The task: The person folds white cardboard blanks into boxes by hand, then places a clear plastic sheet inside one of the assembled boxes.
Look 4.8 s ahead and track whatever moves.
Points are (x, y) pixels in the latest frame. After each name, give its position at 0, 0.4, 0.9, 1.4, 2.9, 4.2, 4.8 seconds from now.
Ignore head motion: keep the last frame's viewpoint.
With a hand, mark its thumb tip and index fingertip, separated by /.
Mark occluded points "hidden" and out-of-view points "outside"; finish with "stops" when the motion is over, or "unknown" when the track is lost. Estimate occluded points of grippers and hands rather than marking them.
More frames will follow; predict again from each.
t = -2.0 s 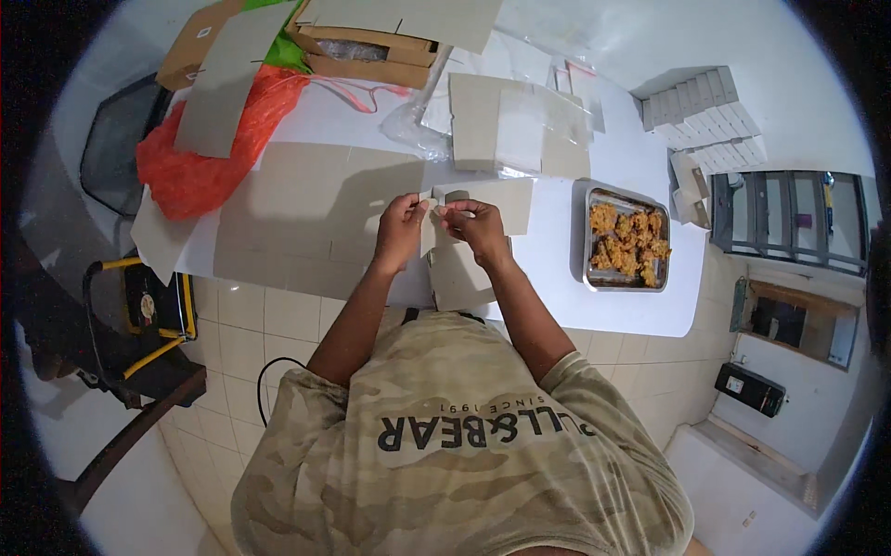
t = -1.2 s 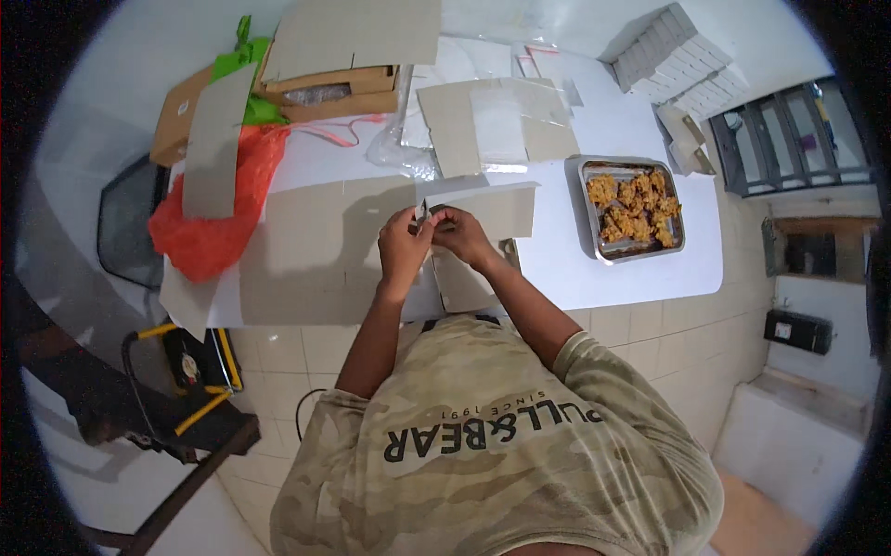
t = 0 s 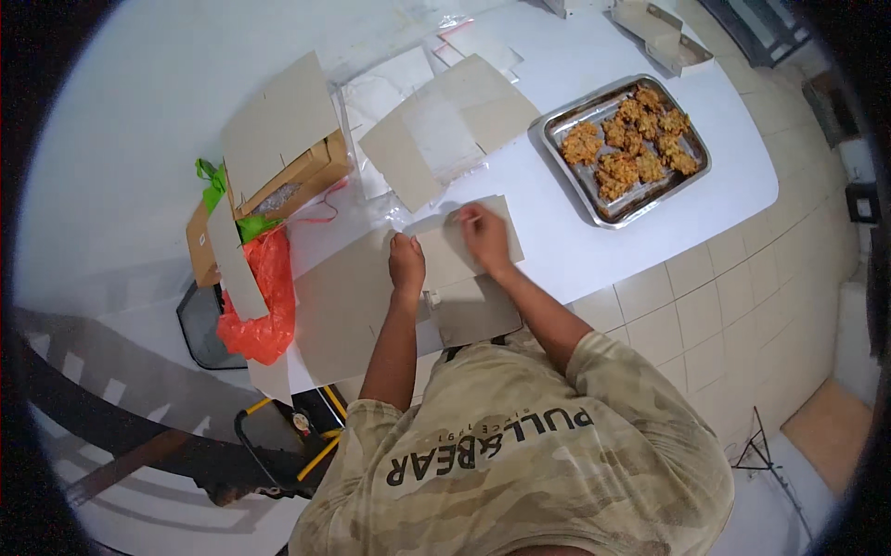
white cardboard box with hinged lid: (464, 275) (468, 268) (461, 258) (455, 277) (396, 261) (452, 272) (466, 268)
left hand: (413, 237)/(406, 239) (414, 244)/(404, 244) (423, 209)/(414, 217) (440, 218)/(446, 236) (449, 230)/(446, 223) (518, 288)/(517, 278) (534, 276)/(530, 270)
right hand: (465, 218)/(462, 217) (490, 210)/(494, 189) (484, 204)/(477, 186) (483, 236)/(476, 223) (471, 230)/(470, 233) (537, 288)/(533, 280) (546, 261)/(543, 260)

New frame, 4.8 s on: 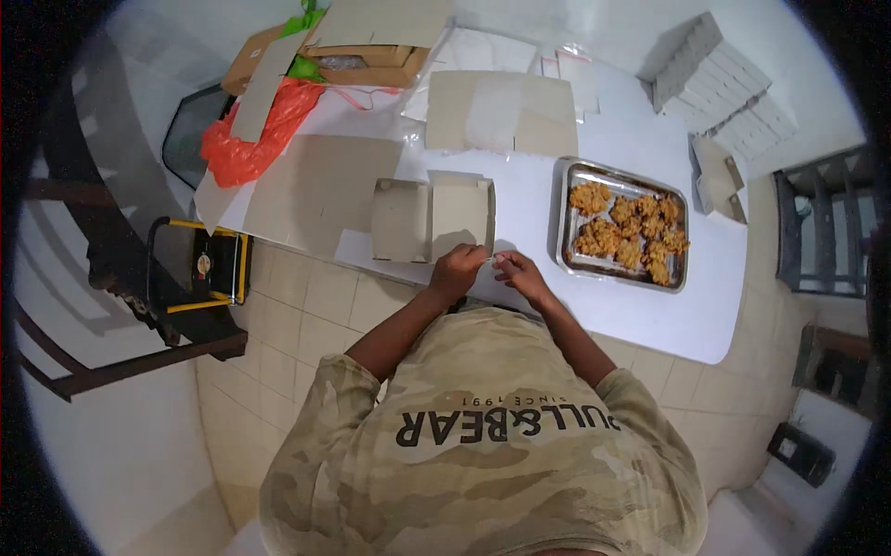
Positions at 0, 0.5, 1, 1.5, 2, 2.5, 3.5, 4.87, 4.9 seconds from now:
white cardboard box with hinged lid: (432, 220) (457, 225) (472, 223) (427, 228) (427, 233) (430, 219) (421, 229) (426, 208) (426, 208)
clear plastic sheet: (493, 114) (493, 114) (493, 114) (518, 117) (561, 101) (592, 105) (588, 121) stops
clear plastic sheet: hidden hidden hidden hidden (496, 121) (496, 121) (498, 121) (464, 139) (467, 139)
left hand: (479, 264)/(479, 257) (524, 233)/(523, 218) (462, 192)/(454, 167) (378, 214)/(377, 208) (384, 213)/(384, 211) (386, 207)/(387, 200) (381, 228)/(377, 225) (451, 158)/(445, 136) (452, 161)/(453, 144)
right hand: (496, 261)/(494, 260) (503, 271)/(514, 234) (506, 222)/(520, 206) (549, 127)/(559, 119) (589, 105)/(592, 109) (622, 100)/(618, 106) (483, 161)/(485, 130) (460, 117)/(455, 110) (462, 116)/(456, 110)

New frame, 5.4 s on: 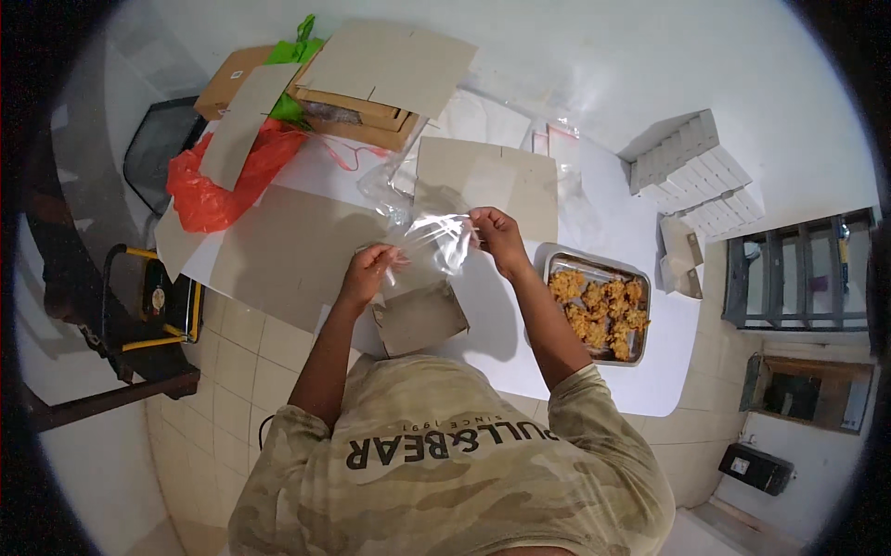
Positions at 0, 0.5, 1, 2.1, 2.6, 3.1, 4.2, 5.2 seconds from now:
white cardboard box with hinged lid: (416, 295) (416, 295) (416, 295) (416, 284) (420, 292) (417, 297) (440, 302) (446, 311)
clear plastic sheet: (422, 250) (400, 270) (429, 303) (427, 307) (425, 318) (424, 324) (436, 329) (443, 338)
clear plastic sheet: (452, 236) (487, 201) (502, 196) stops
left hand: (396, 253)/(401, 255) (376, 264)/(379, 269) (413, 291)/(416, 293) (391, 308)/(377, 301) (391, 339)/(377, 314) (391, 344)/(381, 319) (403, 327)/(393, 317) (412, 334)/(401, 315)
right hand: (476, 217)/(470, 217) (515, 195)/(514, 194) (471, 271)/(465, 262) (461, 292)/(454, 290) (460, 294)/(459, 294) (453, 305)/(454, 296) (472, 339)/(484, 316) (482, 351)/(498, 336)

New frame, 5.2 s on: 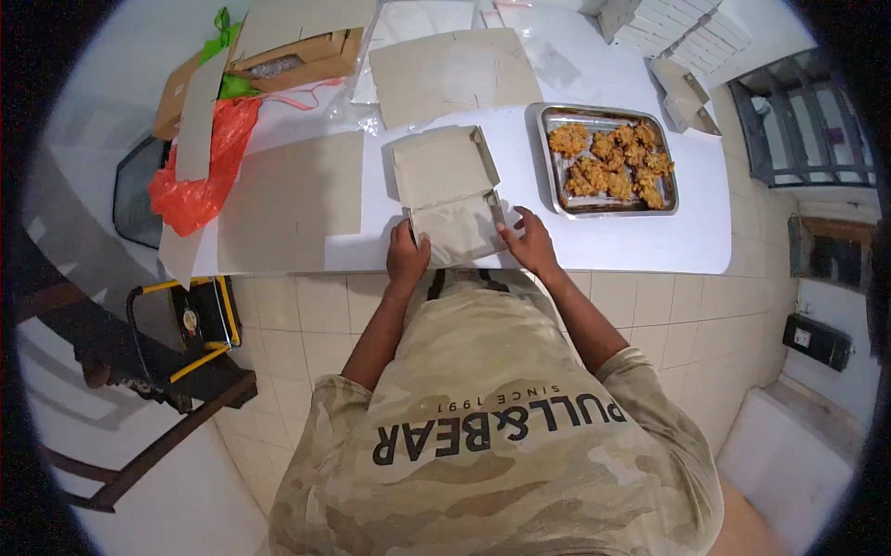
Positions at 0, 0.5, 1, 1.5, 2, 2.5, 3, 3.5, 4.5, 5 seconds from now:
white cardboard box with hinged lid: (450, 199) (454, 191) (449, 204) (457, 204) (463, 225) (454, 235) (457, 222) (461, 218) (458, 221) (451, 199)
left hand: (426, 239)/(409, 223) (419, 207)/(387, 182) (399, 160)/(390, 168) (406, 204)/(396, 184) (408, 226)/(422, 211) (418, 272)/(415, 253) (424, 233)/(417, 225) (427, 232)/(423, 224) (423, 235)/(418, 228) (428, 223)/(417, 214)
right hand: (502, 230)/(515, 211) (479, 139)/(509, 123) (476, 145)/(485, 147) (506, 177)/(500, 154) (520, 222)/(495, 208) (497, 276)/(485, 228) (448, 240)/(422, 200) (450, 242)/(425, 196) (458, 253)/(449, 201) (443, 231)/(445, 167)

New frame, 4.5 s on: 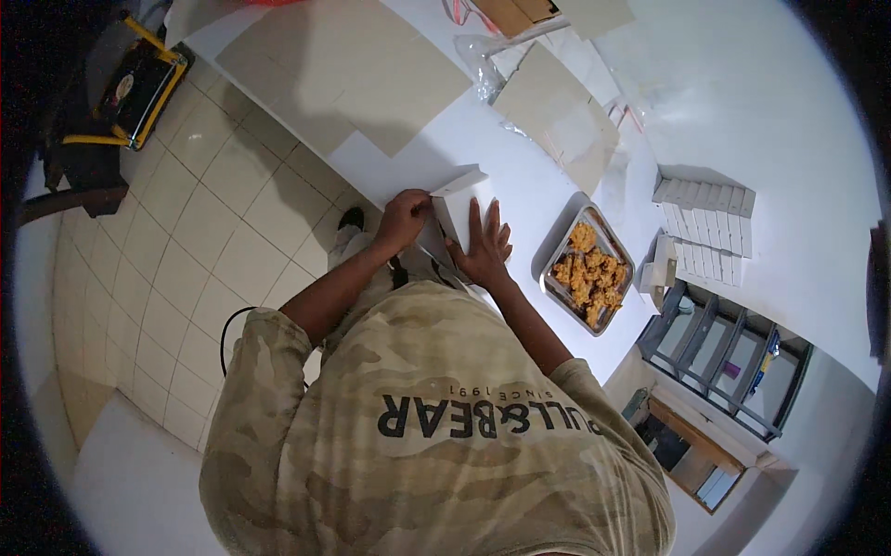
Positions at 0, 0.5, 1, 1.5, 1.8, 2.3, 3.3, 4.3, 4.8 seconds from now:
white cardboard box with hinged lid: (466, 222) (474, 201) (482, 207) (484, 192) (484, 189) (482, 177) (477, 164) (473, 281) (461, 293)
left hand: (426, 206)/(427, 197) (437, 200)/(434, 184) (452, 252)/(447, 222) (455, 227)/(449, 211) (445, 212)/(449, 200) (450, 154)/(454, 137) (454, 133)/(451, 115) (473, 234)/(481, 205) (454, 226)/(463, 217)
right hand: (444, 246)/(474, 202) (447, 218)/(493, 174) (453, 238)/(493, 185) (455, 226)/(496, 177) (447, 219)/(494, 180) (453, 170)/(488, 136) (486, 167)/(530, 161) (500, 306)/(530, 280) (490, 324)/(522, 309)

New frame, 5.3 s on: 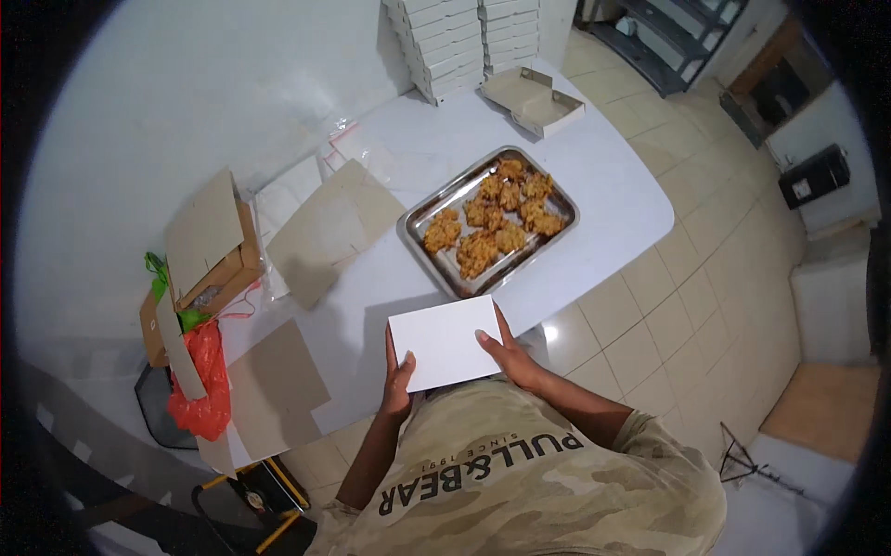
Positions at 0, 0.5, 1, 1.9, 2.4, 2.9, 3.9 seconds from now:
white cardboard box with hinged lid: (445, 343) (495, 262) (423, 279) (416, 358) (491, 297) (574, 216) (598, 184)
clear plastic sheet: hidden hidden hidden hidden (459, 317) (548, 241) (581, 196)
left hand: (412, 354)/(392, 326) (456, 285)/(447, 269) (369, 309)/(386, 281) (397, 382)/(404, 336) (423, 317)/(412, 296) (518, 259)/(512, 242) (483, 300)/(482, 288)
right hand: (479, 336)/(490, 307) (521, 277)/(509, 203) (439, 294)/(397, 236) (418, 380)/(400, 306) (552, 282)/(529, 272) (656, 213)/(642, 192) (647, 174)/(641, 172)

